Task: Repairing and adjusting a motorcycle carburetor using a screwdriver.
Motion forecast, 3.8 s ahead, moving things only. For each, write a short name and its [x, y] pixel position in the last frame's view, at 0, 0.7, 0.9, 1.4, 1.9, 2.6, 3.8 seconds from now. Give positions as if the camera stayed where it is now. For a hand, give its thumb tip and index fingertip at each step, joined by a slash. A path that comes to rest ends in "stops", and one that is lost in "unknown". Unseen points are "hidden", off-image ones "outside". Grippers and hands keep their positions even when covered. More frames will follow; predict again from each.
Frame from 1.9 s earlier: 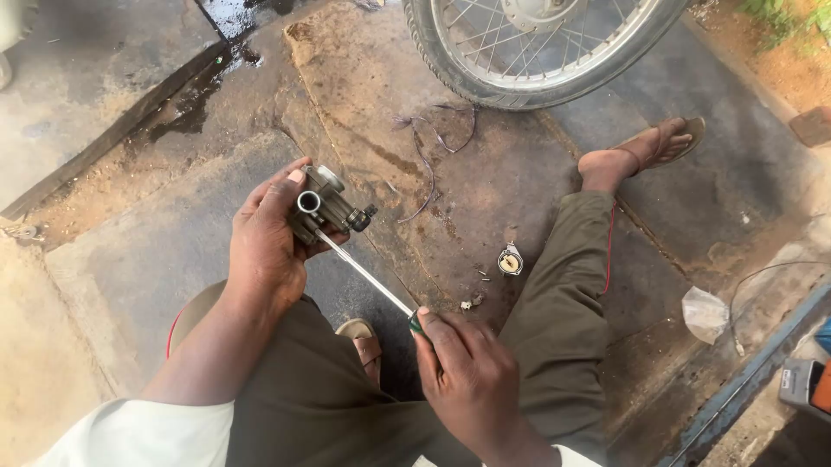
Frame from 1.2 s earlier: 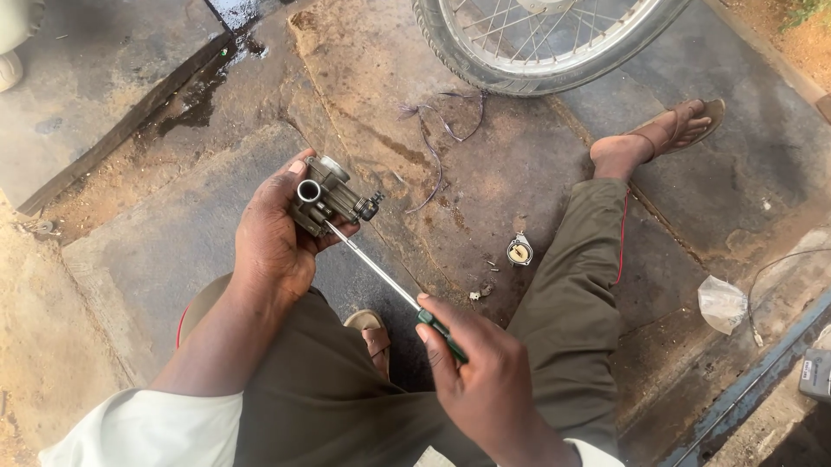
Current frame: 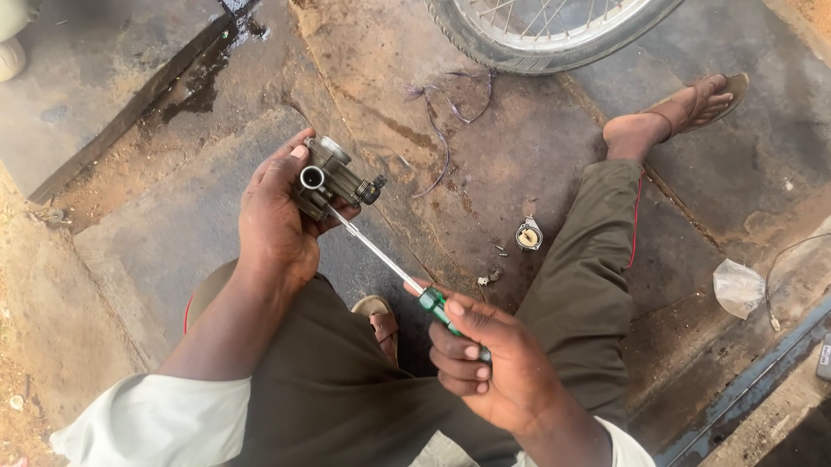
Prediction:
green-handled screwdriver: [415, 285] [417, 282] [422, 268] [418, 262] stops
left hand: [296, 152]/[311, 131] [294, 156]/[312, 135] [287, 159]/[313, 143] [285, 163]/[312, 148] [290, 161]/[316, 149] stops
right hand: [457, 311]/[415, 281] [460, 304]/[437, 277] [476, 304]/[476, 283] [453, 305]/[473, 273] [453, 312]/[456, 285] [459, 314]/[450, 291] [447, 296]/[460, 271]

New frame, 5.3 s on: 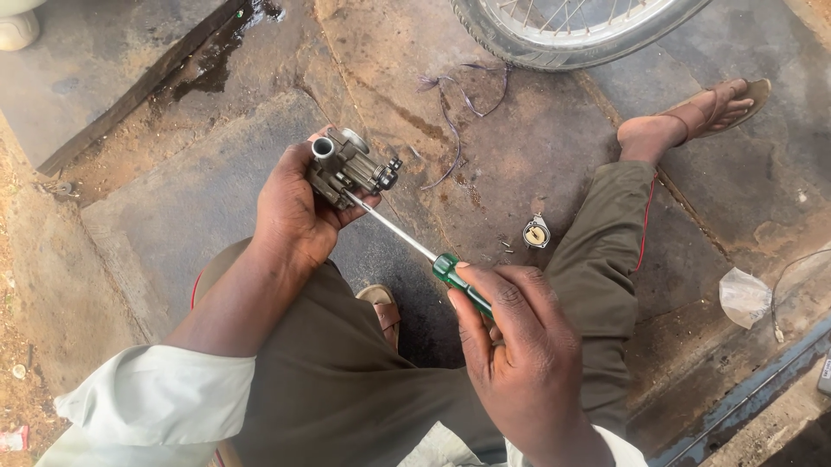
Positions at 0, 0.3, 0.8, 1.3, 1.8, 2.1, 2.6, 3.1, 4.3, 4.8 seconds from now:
metal carburetor body: [348, 169] [346, 168] [347, 168] [347, 168] [349, 167] [351, 168] [353, 167] [364, 176] stops
left hand: [306, 147]/[334, 133] [307, 147]/[335, 135] [307, 148]/[336, 136] [308, 146]/[335, 133] [307, 145]/[335, 132] [308, 147]/[335, 131] [310, 148]/[337, 130] [323, 146]/[352, 144] [328, 158]/[353, 147] [322, 154]/[345, 145]
right hand: [454, 295]/[467, 265] [456, 297]/[462, 269] [452, 295]/[473, 266] [451, 300]/[478, 273] [456, 304]/[466, 279] [454, 304]/[478, 275] [445, 307]/[454, 281] [458, 292]/[465, 273] [465, 286]/[478, 258] [460, 286]/[479, 280]

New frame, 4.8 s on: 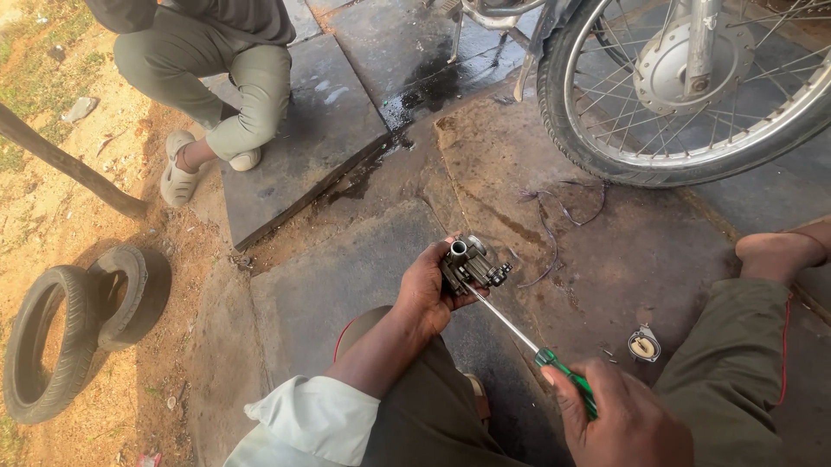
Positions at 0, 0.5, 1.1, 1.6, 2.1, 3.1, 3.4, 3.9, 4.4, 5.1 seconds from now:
green-handled screwdriver: [538, 352] [546, 365] [537, 367] [546, 371] [536, 376] [552, 365] [547, 369] stops
left hand: [446, 242]/[463, 237] [457, 245]/[471, 235] [459, 244]/[466, 233] [462, 244]/[470, 231] [470, 244]/[478, 234] [462, 238]/[470, 230] stops
right hand: [554, 378]/[574, 376] [556, 390]/[570, 363] [549, 384]/[558, 388] [563, 398]/[559, 378] [540, 403]/[553, 382] [585, 391]/[557, 366] [565, 398]/[549, 368] [562, 399]/[550, 367] [553, 400]/[547, 368] [558, 397]/[543, 367]

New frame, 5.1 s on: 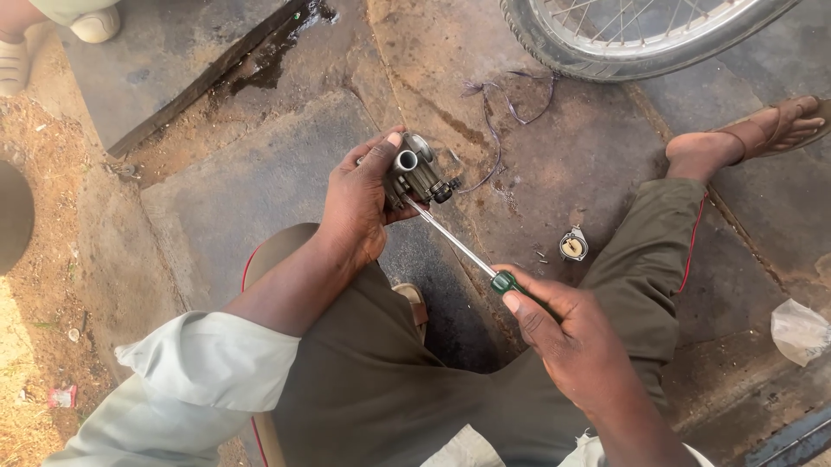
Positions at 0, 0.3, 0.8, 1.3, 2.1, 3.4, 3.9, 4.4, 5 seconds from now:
metal carburetor body: [415, 174] [416, 176] [416, 175] [412, 171] [410, 174] [423, 175] [434, 201] stops
green-handled screwdriver: [493, 274] [489, 277] [512, 247] [488, 227] [459, 197] [465, 206] [446, 188] [465, 196] [481, 210]
left hand: [394, 137]/[401, 131] [394, 138]/[403, 131] [382, 141]/[409, 152] [377, 143]/[406, 156] [379, 147]/[404, 164] [387, 150]/[417, 161] [397, 174]/[424, 186] [405, 170]/[431, 189] [404, 174]/[429, 188]
right hand: [511, 301]/[493, 272] [500, 306]/[490, 268] [524, 279]/[572, 265] [507, 250]/[545, 229] [466, 213]/[488, 192] [466, 221]/[485, 169] [470, 194]/[526, 152] [506, 234]/[533, 201] [533, 237]/[593, 215]

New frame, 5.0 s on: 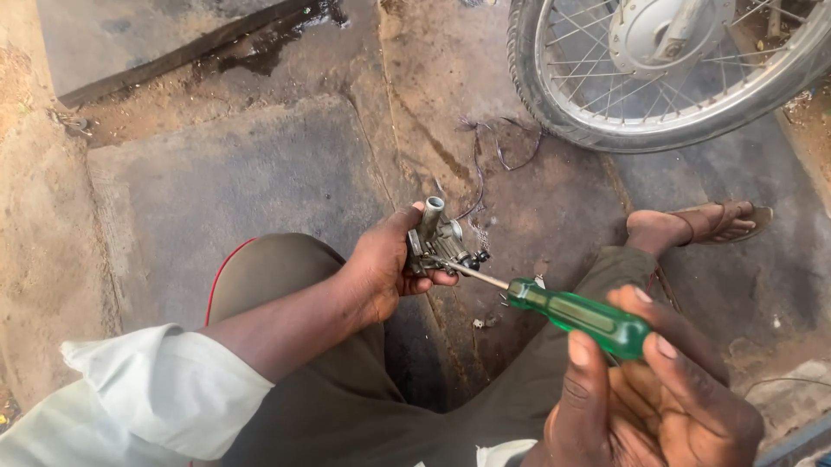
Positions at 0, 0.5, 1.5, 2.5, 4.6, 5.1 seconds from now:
metal carburetor body: [440, 241] [441, 244] [447, 242] [449, 239] [417, 235] [418, 229]
green-handled screwdriver: [528, 294] [522, 286] [532, 277] [522, 275] hidden hidden
left hand: [411, 208]/[428, 226] [414, 211]/[433, 233] [418, 207]/[437, 227] [420, 208]/[441, 228] [388, 205]/[414, 219] [385, 201]/[411, 220]
right hand: [582, 339]/[655, 336] [575, 310]/[657, 324] [604, 308]/[680, 320] [590, 299]/[686, 307] unknown

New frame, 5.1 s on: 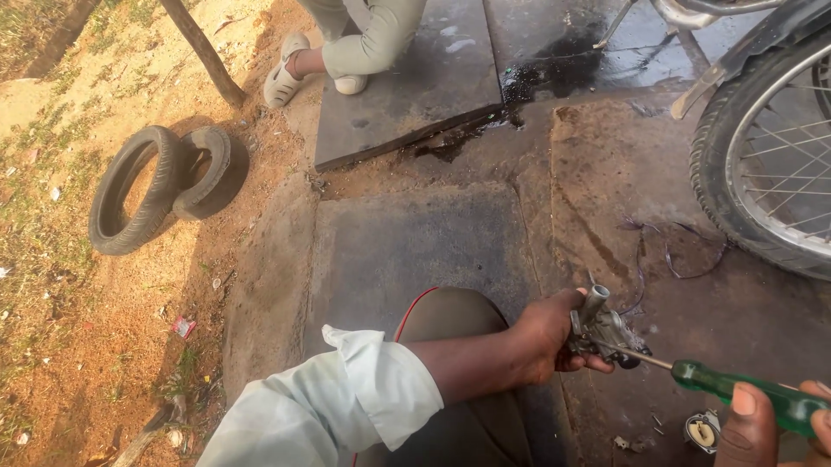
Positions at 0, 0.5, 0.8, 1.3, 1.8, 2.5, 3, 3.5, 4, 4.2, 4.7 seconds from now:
green-handled screwdriver: hidden [707, 389] [710, 379] [716, 390] [704, 398] [707, 394] [711, 399] [762, 374] [717, 374] [579, 433] [598, 466]
left hand: [577, 292]/[596, 318] [575, 299]/[584, 326] [573, 297]/[575, 321] [590, 301]/[604, 327] [588, 301]/[600, 325] [588, 302]/[600, 326] [587, 302]/[602, 326] [582, 281]/[586, 296] [591, 283]/[624, 303] [588, 280]/[615, 301] [600, 282]/[621, 297]

